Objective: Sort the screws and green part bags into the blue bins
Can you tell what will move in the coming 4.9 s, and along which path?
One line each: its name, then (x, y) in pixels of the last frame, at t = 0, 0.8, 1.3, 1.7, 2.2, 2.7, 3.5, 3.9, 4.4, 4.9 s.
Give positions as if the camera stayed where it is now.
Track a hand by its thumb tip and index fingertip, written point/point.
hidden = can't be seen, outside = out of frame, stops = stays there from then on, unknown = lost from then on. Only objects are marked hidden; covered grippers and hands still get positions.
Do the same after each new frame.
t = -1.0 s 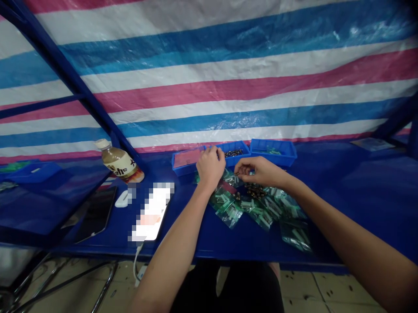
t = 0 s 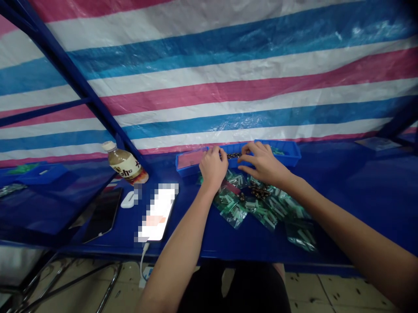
small bunch of dark screws: hidden hidden hidden (250, 182) (258, 168) (252, 170) (258, 167) (252, 162) hidden hidden
right hand: (240, 169)/(238, 166) (246, 174)/(242, 173) (253, 186)/(253, 185) (251, 186)/(247, 185) (252, 170)/(251, 173) (245, 174)/(239, 170) (249, 171)/(246, 169) (248, 163)/(242, 163) (255, 188)/(254, 188) (257, 188)/(250, 190)

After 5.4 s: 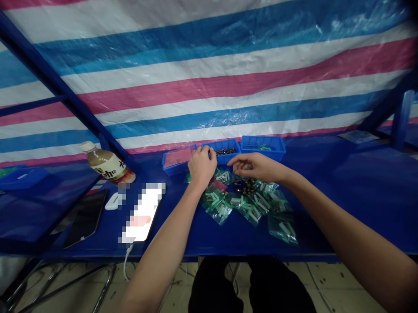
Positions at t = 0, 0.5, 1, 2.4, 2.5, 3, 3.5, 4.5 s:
left hand: (212, 149)/(211, 153) (239, 160)/(237, 157) (214, 149)/(213, 148) (224, 152)/(224, 153) (224, 151)/(223, 153) (226, 151)/(225, 155) (240, 160)/(239, 159) (223, 151)/(220, 145)
right hand: (237, 173)/(228, 167) (239, 153)/(237, 148) (235, 180)/(233, 178) (246, 184)/(240, 187) (247, 186)/(239, 190) (241, 166)/(235, 168) (239, 157)/(239, 154) (244, 174)/(246, 167)

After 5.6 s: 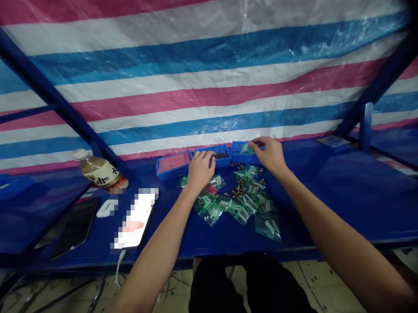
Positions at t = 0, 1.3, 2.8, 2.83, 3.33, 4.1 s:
green part bag: (217, 181) (225, 161) (223, 163) (224, 163) (246, 149) hidden
left hand: (214, 158)/(216, 154) (223, 159)/(222, 160) (220, 156)/(223, 153) (220, 156)/(223, 153) (203, 157)/(200, 161) (191, 172)/(190, 166)
right hand: (250, 143)/(251, 141) (229, 160)/(228, 157) (227, 164)/(229, 164) (228, 164)/(229, 165) (249, 140)/(250, 137) (239, 148)/(236, 150)

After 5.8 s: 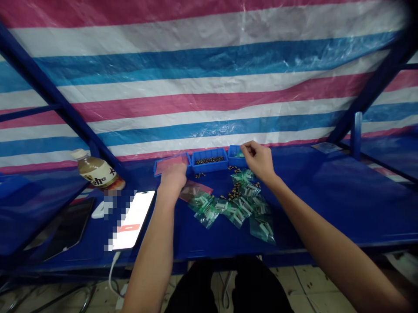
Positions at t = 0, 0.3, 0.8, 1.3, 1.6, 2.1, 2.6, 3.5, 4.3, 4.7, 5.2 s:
green part bag: hidden (218, 169) (221, 166) (244, 151) stops
left hand: (184, 177)/(187, 175) (218, 161)/(221, 157) (219, 159)/(216, 154) (227, 174)/(228, 174) (236, 192)/(236, 191) (203, 157)/(203, 155) (208, 159)/(210, 155) (223, 171)/(224, 171) (211, 160)/(211, 161) (203, 159)/(202, 157) (217, 165)/(218, 165)
right hand: (241, 147)/(241, 151) (220, 165)/(226, 169) (224, 163)/(227, 164) (239, 154)/(236, 154) (236, 183)/(233, 184) (233, 178)/(231, 177) (236, 187)/(237, 185) (238, 180)/(235, 180) (230, 171)/(229, 166) (238, 185)/(240, 185) (234, 183)/(233, 183)

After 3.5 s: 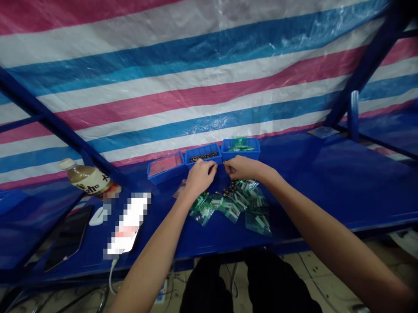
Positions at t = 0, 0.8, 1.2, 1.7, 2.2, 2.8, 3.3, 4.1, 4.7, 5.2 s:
left hand: (217, 166)/(218, 167) (203, 157)/(204, 158) (195, 156)/(194, 154) (210, 161)/(212, 161) (219, 162)/(218, 166) (192, 156)/(191, 154) (202, 157)/(204, 158) (218, 164)/(218, 165) (193, 156)/(188, 147) (204, 156)/(206, 159)
right hand: (233, 175)/(230, 175) (223, 166)/(222, 161) (234, 180)/(236, 179) (230, 177)/(228, 178) (221, 163)/(219, 163) (217, 183)/(217, 183) (220, 184)/(213, 185) (219, 163)/(217, 162) (211, 190)/(206, 189) (214, 177)/(213, 177)

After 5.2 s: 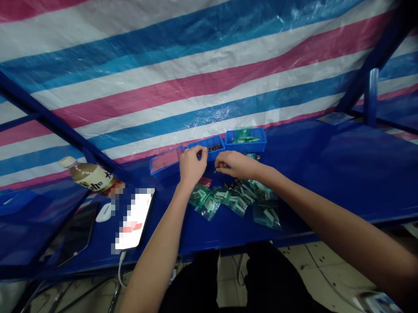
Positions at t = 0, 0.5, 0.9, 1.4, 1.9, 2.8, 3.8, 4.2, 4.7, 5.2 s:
left hand: (206, 149)/(209, 152) (217, 153)/(218, 157) (195, 149)/(195, 149) (209, 151)/(210, 154) (218, 155)/(218, 156) (200, 168)/(203, 166) (219, 160)/(220, 161) (220, 159)/(216, 153) (200, 149)/(196, 142) (217, 157)/(218, 155)
right hand: (218, 170)/(217, 170) (219, 155)/(219, 154) (223, 173)/(228, 172) (224, 169)/(225, 167) (221, 156)/(220, 152) (219, 168)/(220, 165) (224, 155)/(222, 160) (224, 160)/(220, 158) (230, 168)/(227, 168) (228, 157)/(220, 153)

